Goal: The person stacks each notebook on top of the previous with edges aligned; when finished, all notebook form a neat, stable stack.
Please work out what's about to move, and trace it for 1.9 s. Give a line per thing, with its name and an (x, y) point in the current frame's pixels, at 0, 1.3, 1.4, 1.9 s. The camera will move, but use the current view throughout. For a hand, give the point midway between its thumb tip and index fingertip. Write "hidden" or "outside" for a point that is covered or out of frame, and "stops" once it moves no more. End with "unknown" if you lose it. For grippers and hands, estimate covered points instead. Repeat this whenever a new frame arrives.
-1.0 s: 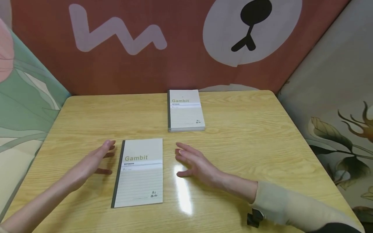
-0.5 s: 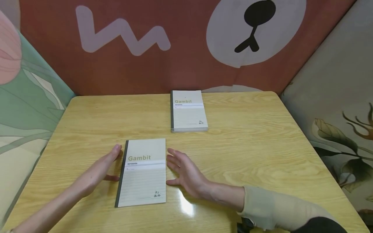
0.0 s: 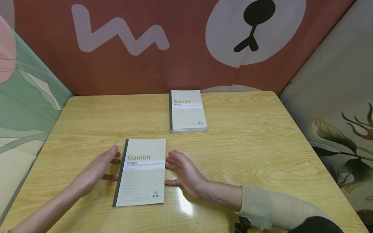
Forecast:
white Gambit notebook with dark spine: (141, 171) (163, 132) (166, 125) (183, 102)
left hand: (119, 149) (142, 121) (146, 115) (164, 95)
right hand: (171, 153) (186, 123) (190, 117) (204, 96)

